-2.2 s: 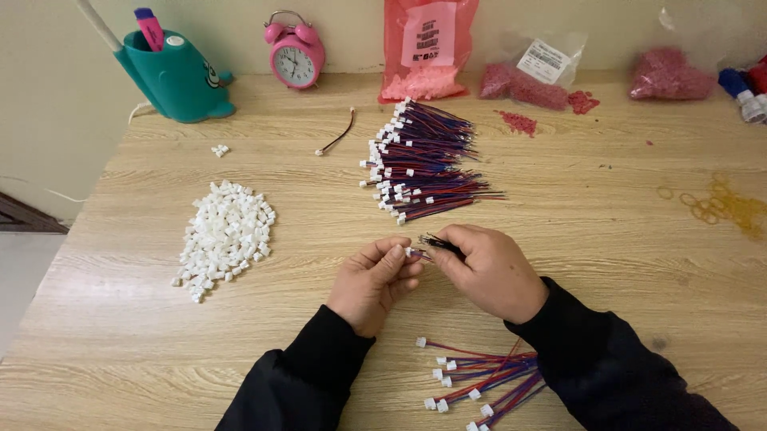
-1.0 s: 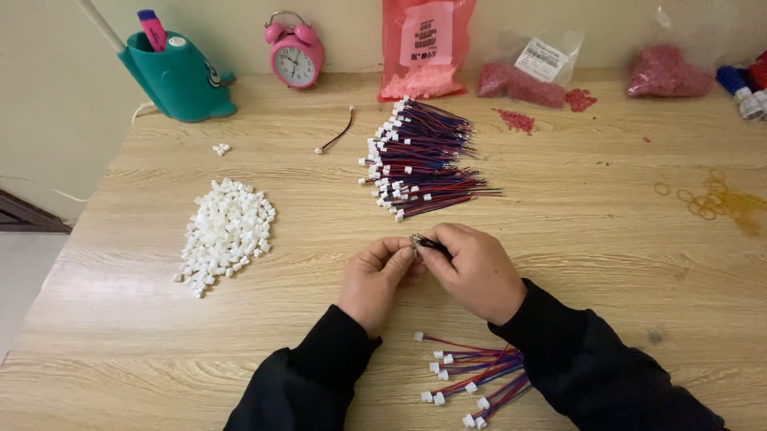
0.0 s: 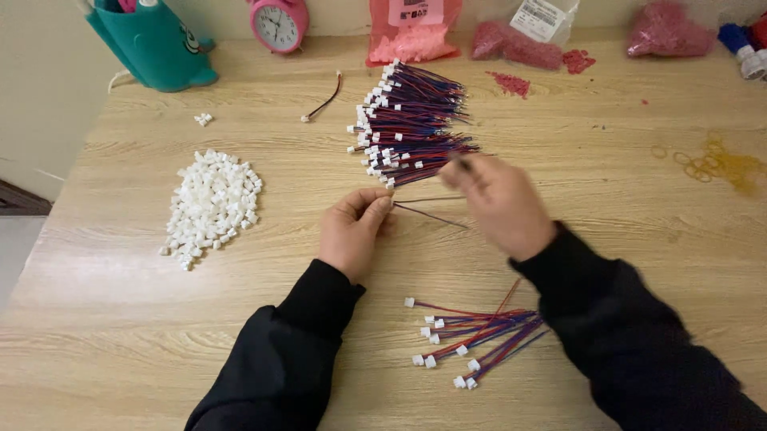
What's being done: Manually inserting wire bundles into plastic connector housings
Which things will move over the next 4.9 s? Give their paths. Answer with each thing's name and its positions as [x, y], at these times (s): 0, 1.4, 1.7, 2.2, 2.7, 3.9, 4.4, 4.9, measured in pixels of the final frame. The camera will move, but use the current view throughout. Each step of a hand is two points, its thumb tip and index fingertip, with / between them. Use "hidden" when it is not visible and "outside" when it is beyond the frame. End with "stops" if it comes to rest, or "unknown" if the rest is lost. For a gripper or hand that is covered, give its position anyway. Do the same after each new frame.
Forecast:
bundle of black wires: [463, 164] [446, 216] [446, 216] [452, 214] [445, 218] [441, 220] [562, 167] [478, 235]
white connector with red and blue wires: [443, 309] [435, 246] [427, 237] [420, 231] [417, 228] [417, 231] [418, 208] [418, 208]
left hand: [387, 199]/[389, 195] [412, 227]/[414, 225] [413, 226]/[415, 224] [403, 228]/[402, 208] [404, 229]/[403, 209] [413, 228]/[414, 214] [409, 251]/[411, 206] [432, 283]/[435, 279]
right hand: [450, 168]/[446, 175] [431, 219]/[420, 220] [426, 221]/[421, 221] [432, 219]/[430, 221] [429, 226]/[433, 224] [423, 229]/[432, 224] [547, 166]/[527, 177] [460, 234]/[459, 240]

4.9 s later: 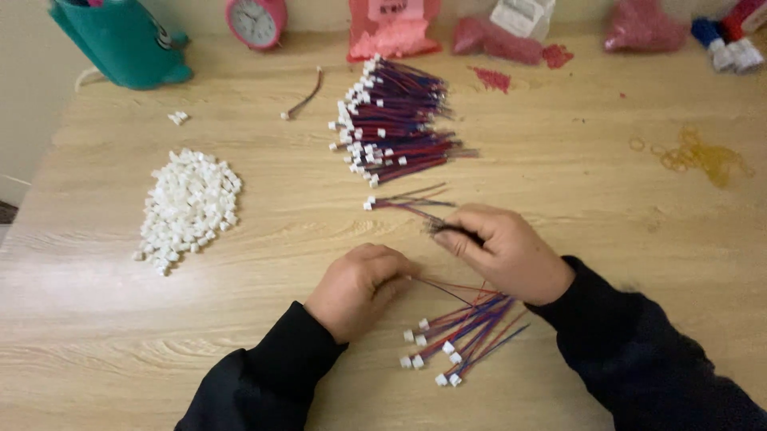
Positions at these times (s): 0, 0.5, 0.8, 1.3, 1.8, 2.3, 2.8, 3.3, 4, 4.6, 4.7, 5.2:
bundle of black wires: [457, 231] [429, 220] [432, 214] [436, 205] [439, 210] [434, 213] [432, 214] [429, 219] [428, 220] [432, 204] [473, 174] [452, 311]
small bunch of red-blue wired connectors: [463, 335] [463, 335] [463, 335] [463, 335] [463, 335] [463, 335] [463, 335] [463, 335] [463, 335] [463, 335] [463, 335] [436, 330]
white connector with red and blue wires: [443, 287] [427, 245] [426, 244] [425, 243] [410, 225] [411, 232] [404, 226] [400, 227] [403, 231] [412, 225] [426, 222] [414, 205]
left hand: [413, 280]/[416, 277] [402, 229]/[402, 221] [396, 225]/[400, 224] [390, 223]/[396, 228] [391, 228]/[398, 217] [396, 229]/[402, 225] [390, 226]/[392, 210] [390, 223]/[390, 208] [392, 229]/[389, 213] [397, 223]/[395, 207] [394, 220]/[394, 207] [377, 200]/[380, 194]
right hand: [438, 230]/[438, 236] [410, 226]/[405, 225] [415, 222]/[412, 225] [420, 210]/[415, 212] [418, 223]/[417, 218] [412, 224]/[411, 221] [414, 219]/[414, 219] [414, 224]/[410, 222] [413, 227]/[418, 226] [421, 208]/[415, 206] [457, 175]/[448, 174] [443, 326]/[443, 304]

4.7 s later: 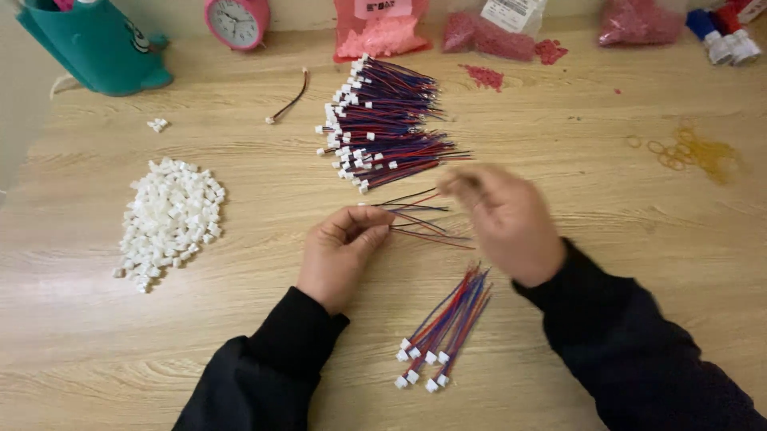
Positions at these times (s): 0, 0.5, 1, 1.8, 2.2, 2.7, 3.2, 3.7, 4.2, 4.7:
bundle of black wires: [470, 182] [451, 323] [486, 260] [450, 233] [441, 229] [436, 217] [431, 224] [429, 228] stops
small bunch of red-blue wired connectors: [447, 328] [435, 340] [444, 331] stops
white connector with red and blue wires: [422, 230] [410, 212] [399, 202] stops
white connector with red and blue wires: hidden hidden hidden [441, 324] [409, 280] [398, 249] stops
left hand: [389, 229]/[388, 214] [371, 207]/[374, 201] [376, 297]/[385, 277] [404, 300]/[410, 286] [397, 245]/[399, 233] [397, 226]/[399, 213] [386, 224]/[397, 220] stops
right hand: [453, 183]/[443, 182] [443, 338]/[441, 316] [475, 270]/[476, 261] [436, 241]/[431, 246] [418, 245]/[416, 238] [414, 229]/[410, 226] [412, 230]/[407, 235] [410, 235]/[415, 238] [409, 234]/[417, 236] [410, 236]/[409, 234]

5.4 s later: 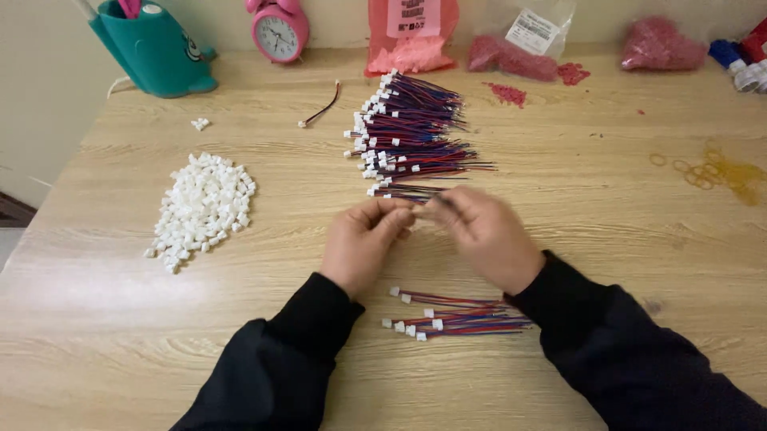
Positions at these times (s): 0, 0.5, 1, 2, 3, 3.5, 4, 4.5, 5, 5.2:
bundle of black wires: [445, 204] [547, 212] [425, 216] [429, 204] [442, 200] [440, 202] [434, 209] [478, 146] [426, 199] [421, 208]
white connector with red and blue wires: [416, 212] [413, 189] [413, 189] [413, 189] [413, 189] [413, 189] [413, 189] hidden hidden hidden
white connector with red and blue wires: [430, 296] [430, 296] [439, 287] [437, 241] [412, 218] [423, 227] [428, 246] [419, 212] [399, 206] [399, 206]
white connector with red and blue wires: [441, 303] [441, 303] [441, 303] [441, 303] [441, 303] [441, 303] [441, 303] [441, 303] [451, 279] [428, 238]
left hand: [408, 211]/[411, 206] [405, 302]/[407, 272] [406, 267]/[411, 265] [406, 217]/[403, 212] [398, 221]/[400, 203] [396, 219]/[399, 203] [402, 223]/[405, 208] [394, 231]/[400, 193] [415, 277]/[419, 270] [406, 238]/[409, 226]
right hand: [434, 206]/[432, 208] [544, 193]/[524, 198] [418, 220]/[422, 232] [419, 213]/[422, 228] [422, 214]/[422, 212] [422, 215]/[421, 211] [416, 223]/[420, 218] [463, 151]/[451, 153] [418, 205]/[421, 217] [408, 208]/[416, 227]

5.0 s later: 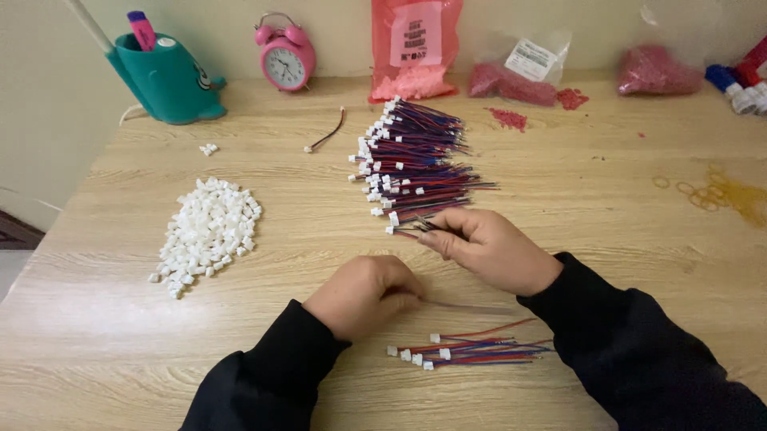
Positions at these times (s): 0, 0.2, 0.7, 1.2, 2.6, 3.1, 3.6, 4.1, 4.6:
bundle of black wires: [431, 226] [426, 235] [434, 238] [442, 230] [441, 235] [431, 238] [512, 170] [449, 241] [435, 255]
white connector with red and blue wires: [458, 306] [434, 265] [415, 253] [412, 243] [412, 245] [413, 247] [423, 237] stops
white connector with red and blue wires: hidden hidden hidden hidden hidden hidden hidden [473, 311] [423, 259]
left hand: [421, 304]/[424, 297] [412, 265]/[414, 252] [406, 248]/[408, 243] [395, 242]/[405, 235] [395, 240]/[406, 235] [402, 245]/[409, 241] [430, 289]/[436, 254] [433, 305]/[435, 301] [417, 263]/[418, 254]
right hand: [423, 232]/[426, 244] [413, 235]/[421, 254] [410, 245]/[409, 247] [424, 245]/[422, 241] [420, 240]/[423, 245] [414, 244]/[420, 249] [501, 175]/[483, 187] [441, 240]/[442, 253] [430, 260]/[427, 263]

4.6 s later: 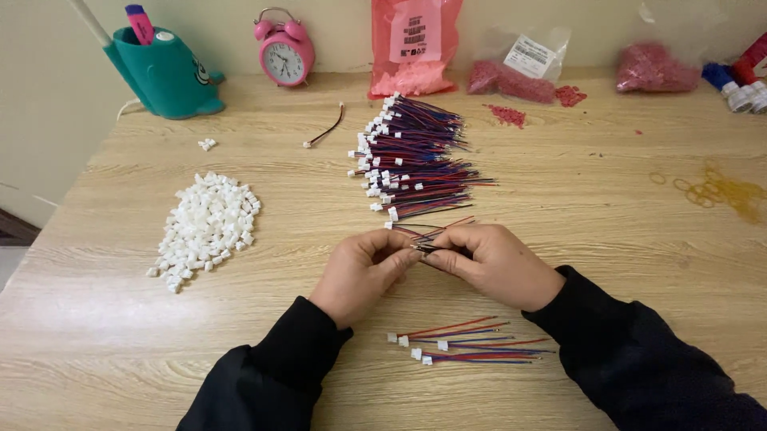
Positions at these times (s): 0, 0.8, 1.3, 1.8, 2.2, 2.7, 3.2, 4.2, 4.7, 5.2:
bundle of black wires: [434, 249] [452, 239] [452, 239] [449, 241] [445, 242] [443, 241] [517, 186] [436, 287] [441, 279] [436, 261]
white connector with red and blue wires: [430, 330] [430, 330] [430, 330] [430, 330] [430, 330] [430, 330] [430, 330] [430, 314] [425, 298] [452, 295]
left hand: [416, 257]/[417, 249] [406, 249]/[409, 236] [409, 250]/[408, 234] [411, 249]/[409, 235] [415, 253]/[414, 238] [415, 250]/[418, 238] [397, 252]/[404, 227] [403, 311]/[409, 301] [384, 275]/[389, 264] [417, 265]/[419, 255]
right hand: [429, 253]/[426, 256] [433, 250]/[432, 247] [434, 250]/[437, 250] [432, 252]/[436, 253] [430, 252]/[432, 252] [429, 250]/[432, 251] [497, 186]/[485, 192] [424, 288]/[426, 300] [427, 282]/[428, 294] [430, 266]/[422, 275]

